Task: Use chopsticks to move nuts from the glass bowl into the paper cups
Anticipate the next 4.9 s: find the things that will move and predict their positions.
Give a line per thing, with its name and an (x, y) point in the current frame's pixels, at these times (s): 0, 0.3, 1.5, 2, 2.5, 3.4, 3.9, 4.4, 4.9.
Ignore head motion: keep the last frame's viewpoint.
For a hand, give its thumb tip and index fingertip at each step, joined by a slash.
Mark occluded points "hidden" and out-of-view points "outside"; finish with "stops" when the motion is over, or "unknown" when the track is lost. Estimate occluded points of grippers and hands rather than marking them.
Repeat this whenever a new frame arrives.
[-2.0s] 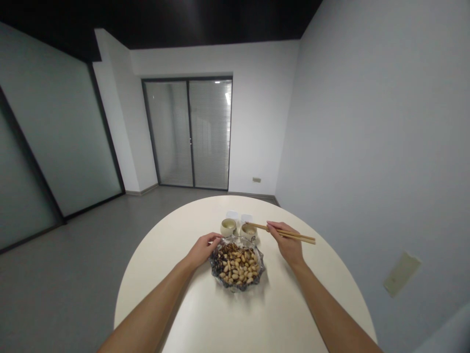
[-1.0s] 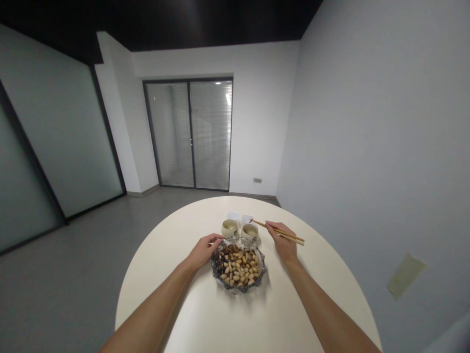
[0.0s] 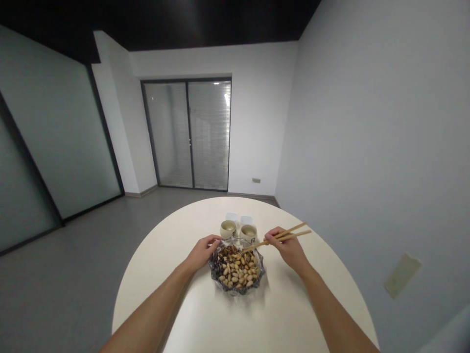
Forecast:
pair of wooden chopsticks: (274, 240) (268, 242) (269, 245) (273, 244) (280, 239) (287, 234) stops
small tan nut: hidden hidden hidden (238, 249) (243, 239) (252, 230) stops
right hand: (266, 235)/(267, 238) (260, 239)/(261, 243) (258, 245)/(258, 245) (262, 241)/(261, 242) (267, 235)/(266, 236) (274, 228)/(273, 229) stops

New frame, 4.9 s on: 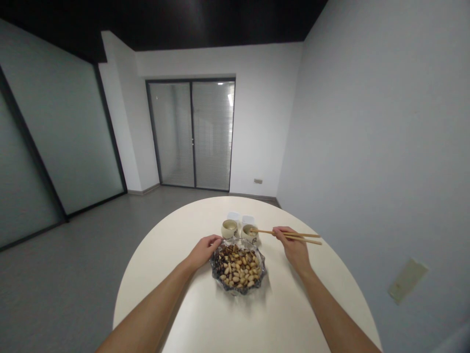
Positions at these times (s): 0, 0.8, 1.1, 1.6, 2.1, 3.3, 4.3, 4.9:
pair of wooden chopsticks: (287, 234) (278, 241) (272, 244) (268, 246) (273, 244) (287, 237) stops
small tan nut: hidden hidden hidden hidden (237, 248) (248, 233) (252, 231) (253, 232)
right hand: (275, 228)/(274, 230) (265, 236)/(265, 239) (259, 241)/(260, 244) (256, 244)/(257, 248) (261, 240)/(259, 240) (273, 231)/(271, 230) stops

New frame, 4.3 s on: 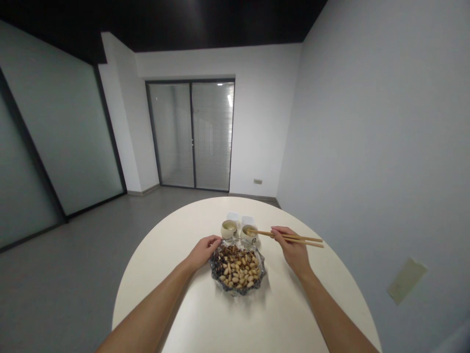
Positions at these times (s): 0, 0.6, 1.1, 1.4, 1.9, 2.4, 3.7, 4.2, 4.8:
pair of wooden chopsticks: (287, 237) (286, 237) (286, 237) (286, 237) (286, 237) (287, 237) (272, 243) (268, 245) (277, 241)
right hand: (273, 230)/(271, 230) (272, 231)/(271, 230) (272, 231)/(270, 231) (272, 231)/(270, 231) (272, 230)/(270, 231) (273, 230)/(272, 231) (264, 237)/(263, 242) (261, 239)/(259, 242) (267, 235)/(265, 235)

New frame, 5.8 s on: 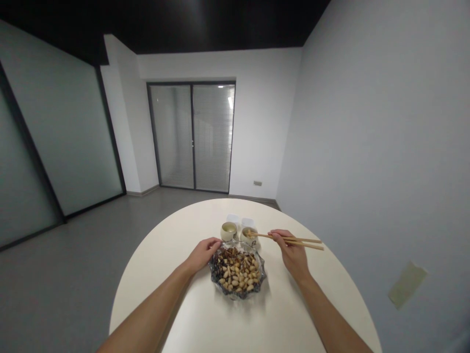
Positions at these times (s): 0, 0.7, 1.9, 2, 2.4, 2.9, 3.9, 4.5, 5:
pair of wooden chopsticks: (286, 239) (286, 239) (285, 239) (285, 239) (283, 240) (281, 240) (280, 242) (275, 243) (274, 245)
right hand: (274, 233)/(270, 234) (274, 233)/(270, 233) (273, 234)/(270, 235) (273, 234)/(269, 235) (271, 234)/(268, 236) (271, 235)/(268, 238) (272, 235)/(270, 239) (267, 238)/(264, 240) (265, 239)/(264, 242)

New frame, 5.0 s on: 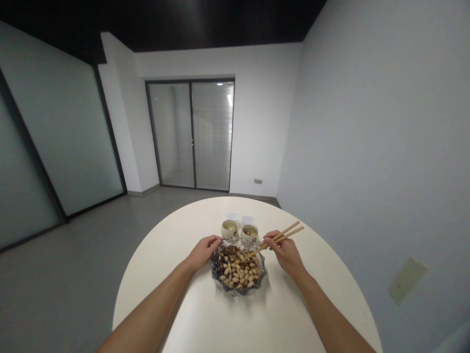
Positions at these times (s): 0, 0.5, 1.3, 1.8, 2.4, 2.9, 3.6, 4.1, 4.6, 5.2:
pair of wooden chopsticks: (274, 241) (272, 243) (285, 238) (288, 237) (286, 236) (284, 236) (284, 236) (284, 236) (285, 236) (281, 237)
small tan nut: hidden (244, 253) (249, 235) (254, 231) (254, 231) (253, 232) (253, 232) (253, 232) hidden hidden
right hand: (265, 236)/(264, 239) (262, 240)/(261, 244) (273, 233)/(269, 234) (275, 231)/(271, 232) (274, 232)/(270, 231) stops

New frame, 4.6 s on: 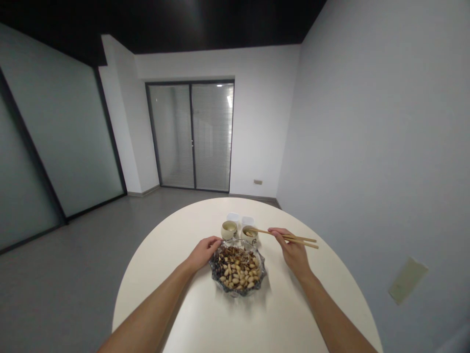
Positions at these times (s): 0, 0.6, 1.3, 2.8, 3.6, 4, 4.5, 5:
pair of wooden chopsticks: (285, 236) (281, 238) (285, 241) (272, 247) (272, 245) (271, 245) (272, 249) (273, 249)
right hand: (274, 231)/(269, 231) (271, 233)/(267, 234) (270, 234)/(270, 239) (259, 245)/(258, 246) (261, 242)/(261, 244) (261, 242)/(259, 242) (264, 238)/(262, 244) (268, 236)/(264, 236)

